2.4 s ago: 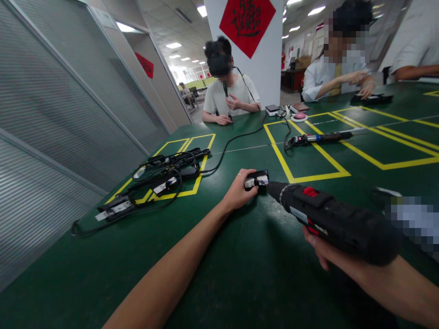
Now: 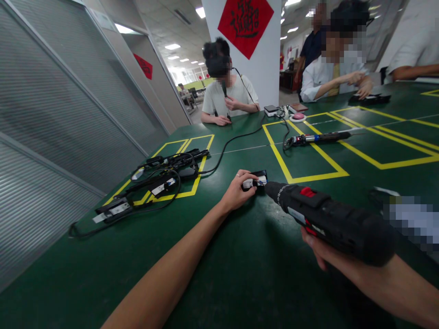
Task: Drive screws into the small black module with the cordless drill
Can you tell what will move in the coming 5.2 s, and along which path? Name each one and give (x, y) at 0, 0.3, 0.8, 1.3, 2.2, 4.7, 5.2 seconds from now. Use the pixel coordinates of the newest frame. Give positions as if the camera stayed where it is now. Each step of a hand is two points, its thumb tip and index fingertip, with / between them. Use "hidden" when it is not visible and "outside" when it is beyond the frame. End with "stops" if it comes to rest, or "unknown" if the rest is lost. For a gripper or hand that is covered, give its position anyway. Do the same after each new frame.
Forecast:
left hand: (255, 188)/(260, 181) (255, 188)/(260, 181) (255, 188)/(260, 181) (255, 188)/(259, 180) (254, 188)/(260, 180) (255, 189)/(259, 173) (255, 189)/(259, 172)

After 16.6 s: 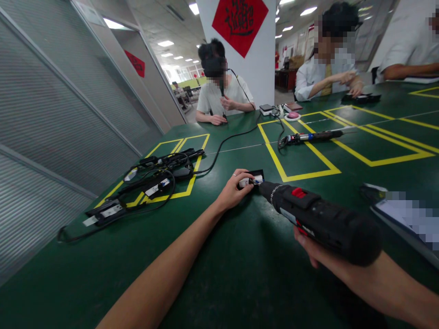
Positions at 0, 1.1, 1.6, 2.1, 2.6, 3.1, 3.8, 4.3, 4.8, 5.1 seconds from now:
left hand: (252, 185)/(256, 181) (252, 186)/(256, 181) (252, 187)/(256, 180) (251, 187)/(255, 174) stops

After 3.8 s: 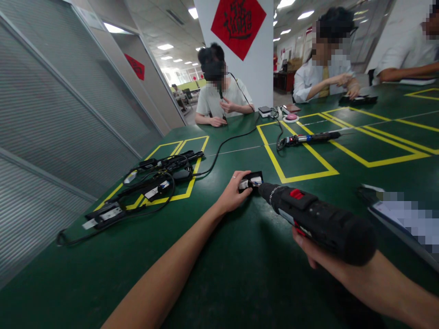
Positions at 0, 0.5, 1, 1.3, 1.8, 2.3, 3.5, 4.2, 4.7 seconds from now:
left hand: (250, 189)/(254, 173) (251, 189)/(254, 173) (250, 189)/(254, 173) (250, 189)/(254, 173) (250, 189)/(254, 173) (250, 189)/(254, 173) (250, 189)/(256, 181) stops

